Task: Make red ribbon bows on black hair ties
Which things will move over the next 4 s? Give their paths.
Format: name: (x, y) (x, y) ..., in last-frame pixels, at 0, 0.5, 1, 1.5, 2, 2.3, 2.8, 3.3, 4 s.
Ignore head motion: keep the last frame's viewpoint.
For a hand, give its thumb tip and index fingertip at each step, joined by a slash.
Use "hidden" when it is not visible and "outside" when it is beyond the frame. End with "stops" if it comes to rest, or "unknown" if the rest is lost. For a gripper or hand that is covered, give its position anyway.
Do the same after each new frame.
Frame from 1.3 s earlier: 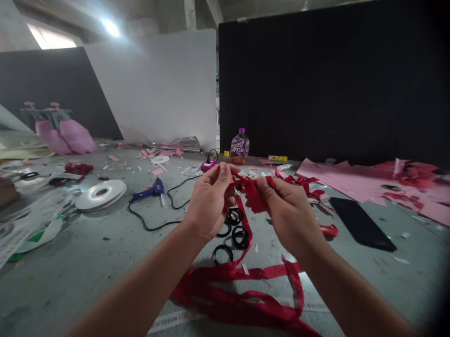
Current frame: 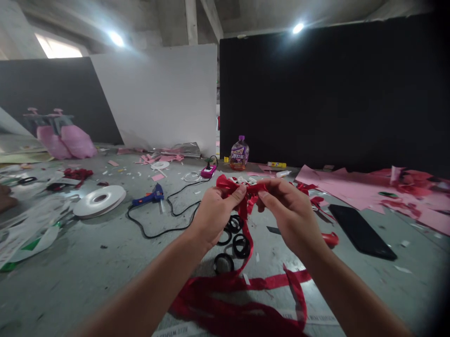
left hand: (250, 185)/(250, 192) (253, 189)/(251, 200) (250, 190)/(249, 203) (249, 193)/(245, 207) (254, 193)/(249, 206) (253, 189)/(254, 196) (253, 194)/(255, 188) (247, 183)/(251, 189) (252, 187)/(248, 210)
right hand: (260, 191)/(257, 187) (261, 194)/(253, 191) (262, 193)/(256, 192) (266, 196)/(259, 195) (263, 190)/(262, 195) (265, 185)/(257, 186) (253, 191)/(248, 189) (250, 192)/(245, 194) (249, 195)/(244, 185)

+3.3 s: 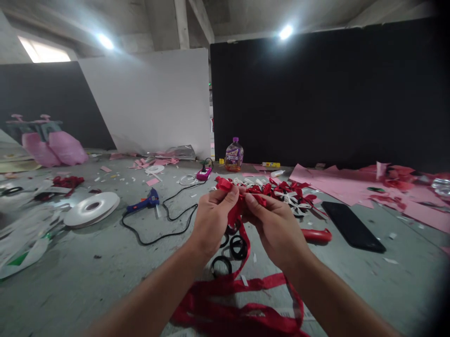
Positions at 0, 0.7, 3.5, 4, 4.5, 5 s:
red ribbon bow: (238, 197) (235, 190) hidden hidden hidden (255, 265)
left hand: (240, 186)/(245, 191) (246, 190)/(243, 212) unknown
right hand: (244, 195)/(239, 197) (243, 197)/(238, 187) unknown

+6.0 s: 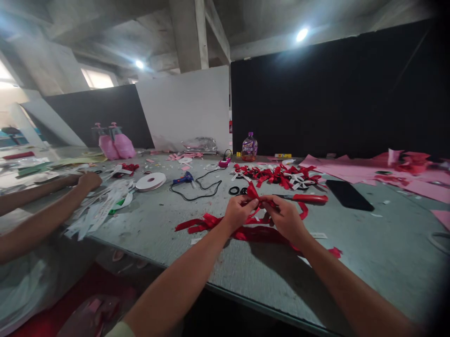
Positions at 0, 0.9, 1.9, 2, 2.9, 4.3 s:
red ribbon bow: (257, 197) (225, 187) (251, 196) (252, 196) (246, 193) (218, 197)
left hand: (258, 200)/(259, 204) (232, 184)/(230, 182) (253, 195)/(250, 196) (255, 198)/(251, 197) (247, 187)/(248, 193) (246, 196)/(250, 190)
right hand: (261, 202)/(258, 199) (267, 209)/(265, 201) (254, 198)/(249, 194) (254, 199)/(250, 193) (248, 197)/(248, 198) (270, 195)/(269, 186)

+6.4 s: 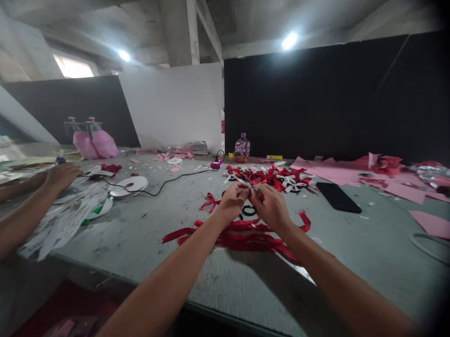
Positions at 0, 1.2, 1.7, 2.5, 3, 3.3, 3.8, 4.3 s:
red utility knife: (257, 193) (284, 155) (281, 157) (267, 156) stops
black hair tie: (245, 191) (260, 161) (262, 160) (250, 153) (253, 153) (251, 156) hidden hidden
left hand: (252, 189)/(249, 189) (262, 160)/(265, 161) (262, 161)/(267, 161) (258, 151)/(259, 154) (260, 148)/(260, 154) (260, 150)/(260, 156) (261, 150)/(262, 151) (260, 148)/(260, 154)
right hand: (253, 191)/(251, 193) (268, 160)/(266, 171) (268, 160)/(268, 169) (268, 161)/(268, 164) stops

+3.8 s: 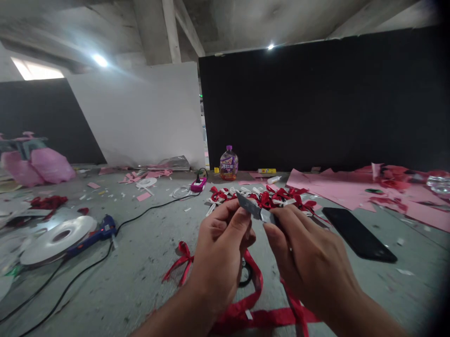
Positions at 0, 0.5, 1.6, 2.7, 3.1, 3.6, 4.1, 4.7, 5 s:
red utility knife: (266, 215) (266, 217) (269, 214) (304, 220) (308, 236) (310, 221) (300, 228) (293, 236) (289, 235)
black hair tie: hidden hidden hidden (257, 213) (247, 227) (252, 222) (254, 229) (255, 225) (259, 224)
left hand: (251, 205)/(254, 208) (249, 204)/(250, 218) (253, 205)/(256, 211) (257, 209)/(259, 208) (264, 219)/(270, 209) (263, 218)/(261, 218) (262, 215)/(269, 223) (258, 222)/(268, 222) (256, 227)/(262, 234)
right hand: (267, 226)/(271, 233) (268, 226)/(268, 227) (271, 224)/(274, 232) (272, 222)/(269, 221) (275, 230)/(267, 222) (273, 220)/(266, 222) (270, 222)/(263, 224) (274, 228)/(264, 224) (272, 231)/(264, 233)

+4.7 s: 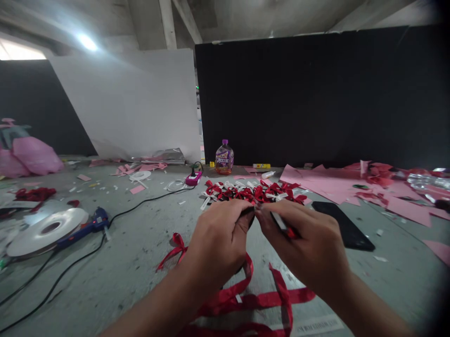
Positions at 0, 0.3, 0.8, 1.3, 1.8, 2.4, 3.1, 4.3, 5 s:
red utility knife: (283, 226) (279, 225) (261, 205) (260, 209) (261, 208) (259, 208) (264, 206) (263, 209) (267, 209)
black hair tie: (247, 215) (251, 215) (234, 211) (240, 221) (237, 218) stops
left hand: (250, 212)/(260, 213) (248, 217)/(254, 224) (239, 198)/(243, 205) (239, 208)/(240, 227) (237, 207)/(233, 226) (240, 209)/(241, 221) (240, 209)/(245, 212) (241, 210)/(246, 219) (239, 210)/(246, 213)
right hand: (265, 219)/(256, 214) (263, 221)/(256, 223) (267, 216)/(261, 206) (264, 219)/(260, 206) (265, 218)/(259, 208) (263, 216)/(259, 209) (266, 214)/(262, 210) (266, 215)/(281, 235) (270, 211)/(281, 242)

